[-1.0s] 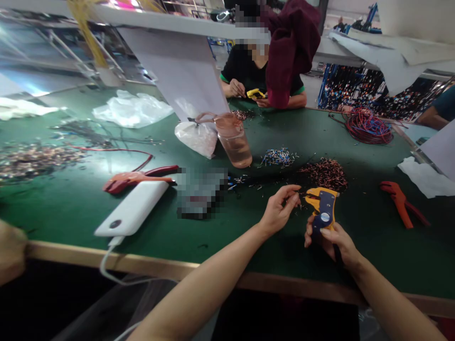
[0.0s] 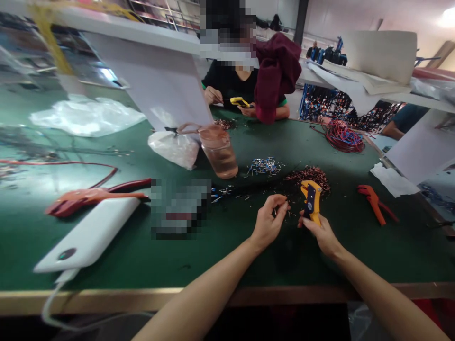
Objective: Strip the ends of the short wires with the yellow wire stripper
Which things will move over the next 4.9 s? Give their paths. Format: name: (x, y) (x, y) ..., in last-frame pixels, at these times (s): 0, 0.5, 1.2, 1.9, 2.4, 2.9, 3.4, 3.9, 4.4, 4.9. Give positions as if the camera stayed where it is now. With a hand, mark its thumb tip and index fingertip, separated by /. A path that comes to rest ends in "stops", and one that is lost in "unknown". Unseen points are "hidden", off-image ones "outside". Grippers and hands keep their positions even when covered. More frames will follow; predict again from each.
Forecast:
yellow wire stripper: (312, 202) (297, 203) (296, 206) (297, 208) (377, 188) (367, 187) (361, 188) (360, 187) (310, 200) (309, 203)
left hand: (286, 204)/(285, 201) (285, 204)/(285, 199) (288, 206)/(291, 202) (289, 208)/(292, 204) (301, 209)/(304, 207) (316, 198)/(315, 201) (316, 201)/(316, 201) (315, 208)/(312, 209) (292, 190)/(288, 190) (293, 192)/(289, 192)
right hand: (302, 219)/(299, 215) (288, 222)/(288, 219) (288, 225)/(288, 231) (287, 223)/(296, 235) (353, 193)/(350, 194) (347, 193)/(344, 194) (343, 194)/(339, 195) (341, 194)/(338, 194) (305, 218)/(301, 213) (300, 221)/(298, 215)

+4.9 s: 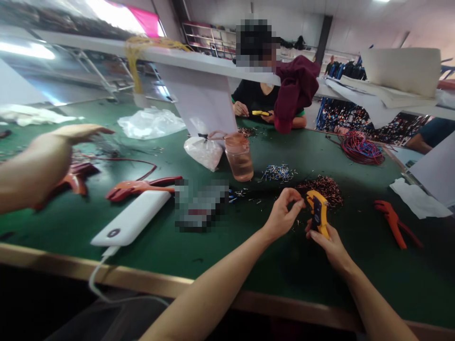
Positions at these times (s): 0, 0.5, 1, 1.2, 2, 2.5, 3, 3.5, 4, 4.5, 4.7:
yellow wire stripper: (318, 213) (320, 212) (321, 212) (320, 213) (319, 214) (345, 205) (365, 203) (358, 203) (352, 204) (348, 203) (346, 204)
short black wire: (304, 201) (308, 204) (309, 208) (311, 210) (311, 212) (307, 212) hidden hidden hidden hidden hidden
left hand: (303, 200)/(299, 200) (307, 204)/(303, 203) (312, 209)/(305, 205) (317, 212)/(307, 207) (317, 216)/(307, 210) (310, 213)/(306, 211) (288, 219)/(286, 217) (285, 216)/(285, 218) (287, 218)/(287, 221) (291, 216)/(290, 220) (292, 204)/(290, 207)
right hand: (308, 232)/(307, 225) (310, 230)/(309, 224) (310, 230)/(309, 227) (310, 231)/(309, 226) (310, 227)/(315, 242) (328, 216)/(325, 219) (344, 212)/(341, 211) (338, 213)/(336, 211) (333, 215)/(331, 212) (331, 215)/(329, 213) (329, 215)/(328, 213)

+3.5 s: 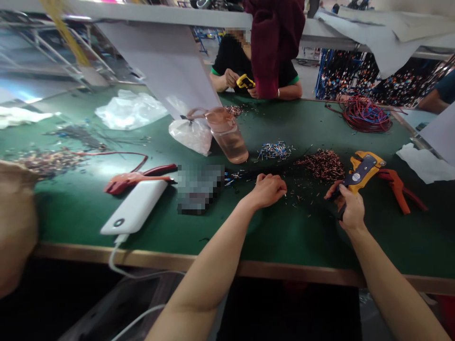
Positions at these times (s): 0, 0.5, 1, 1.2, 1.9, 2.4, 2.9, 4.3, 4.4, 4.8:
yellow wire stripper: (360, 173) (354, 174) (349, 174) (347, 175) (333, 183) (330, 184) (332, 183) (321, 186) stops
short black wire: hidden hidden hidden (290, 181) (305, 182) (308, 184) (309, 184) (309, 186) (309, 187) (311, 189)
left hand: (284, 193)/(284, 195) (286, 195)/(287, 197) (291, 192)/(290, 196) (290, 181)/(288, 184) (310, 180)/(305, 178) (312, 183)/(309, 181) (312, 186)/(311, 181) (311, 187)/(311, 196) stops
right hand: (338, 185)/(336, 184) (333, 187)/(331, 185) (330, 188)/(329, 186) (328, 188)/(328, 186) (320, 203)/(310, 192) (318, 205)/(309, 194) (319, 202)/(311, 190) (310, 204)/(307, 201) (309, 204)/(307, 202) (310, 203)/(310, 206)

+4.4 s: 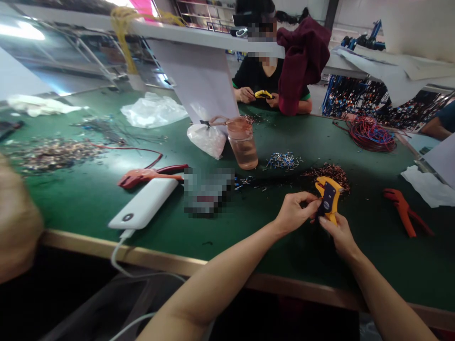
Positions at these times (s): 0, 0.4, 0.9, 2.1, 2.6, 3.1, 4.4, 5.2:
yellow wire stripper: (328, 200) (327, 202) (327, 203) (397, 195) (399, 195) (392, 197) (391, 196) (364, 191)
left hand: (321, 202)/(320, 212) (321, 202)/(319, 213) (321, 203)/(321, 209) (325, 197)/(329, 191) (297, 187)/(294, 175) (291, 179)/(290, 180) (313, 178)/(315, 177) (306, 200)/(309, 199)
right hand: (317, 217)/(314, 215) (318, 216)/(317, 220) (317, 215)/(323, 228) (371, 197)/(370, 195) (374, 196)/(373, 195) (371, 196)/(370, 196) (368, 196)/(367, 195) (344, 200)/(344, 197)

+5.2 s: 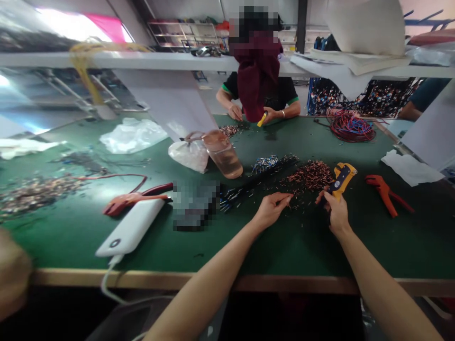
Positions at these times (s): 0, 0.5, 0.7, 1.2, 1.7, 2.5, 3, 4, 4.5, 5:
yellow wire stripper: (341, 181) (316, 191) (307, 199) (300, 202) (312, 191) (302, 199) (302, 203) (340, 182) (336, 184) (335, 183)
left hand: (290, 198)/(294, 197) (293, 207)/(295, 192) (294, 211)/(295, 192) (293, 210)/(296, 202) (288, 198)/(291, 203) (291, 200)/(295, 205) (291, 205)/(294, 209) (286, 201)/(290, 198) (297, 208)/(298, 212) (294, 200)/(294, 204)
right hand: (323, 192)/(324, 189) (304, 209)/(302, 204) (299, 218)/(296, 216) (297, 222)/(295, 216) (303, 207)/(299, 201) (294, 216)/(294, 210) (295, 217)/(296, 217) (323, 192)/(324, 192) stops

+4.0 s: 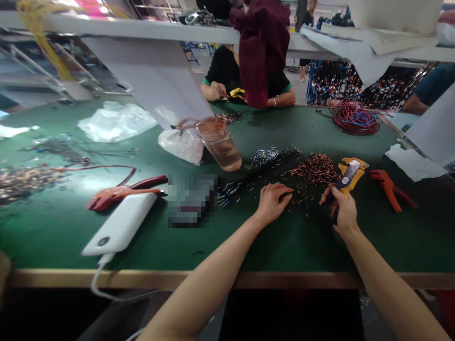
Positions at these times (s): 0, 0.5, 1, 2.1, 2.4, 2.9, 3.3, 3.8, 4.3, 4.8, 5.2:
yellow wire stripper: (348, 177) (344, 179) (342, 177) (322, 184) (323, 185) (315, 190) (314, 191) (312, 193) (341, 180) stops
left hand: (290, 195)/(293, 192) (301, 202)/(301, 207) (297, 194)/(297, 199) (302, 195)/(303, 197) (302, 189)/(301, 194) (306, 190)/(303, 195) (307, 194)/(305, 201) (304, 195)/(306, 200) (294, 192)/(297, 190) (295, 196)/(297, 195) (293, 193)/(294, 197)
right hand: (331, 188)/(331, 187) (327, 189)/(329, 187) (327, 188)/(328, 187) (312, 202)/(308, 195) (312, 203)/(309, 197) (304, 208)/(305, 205) (304, 209)/(306, 208) (302, 207)/(310, 215) (325, 190)/(325, 191) stops

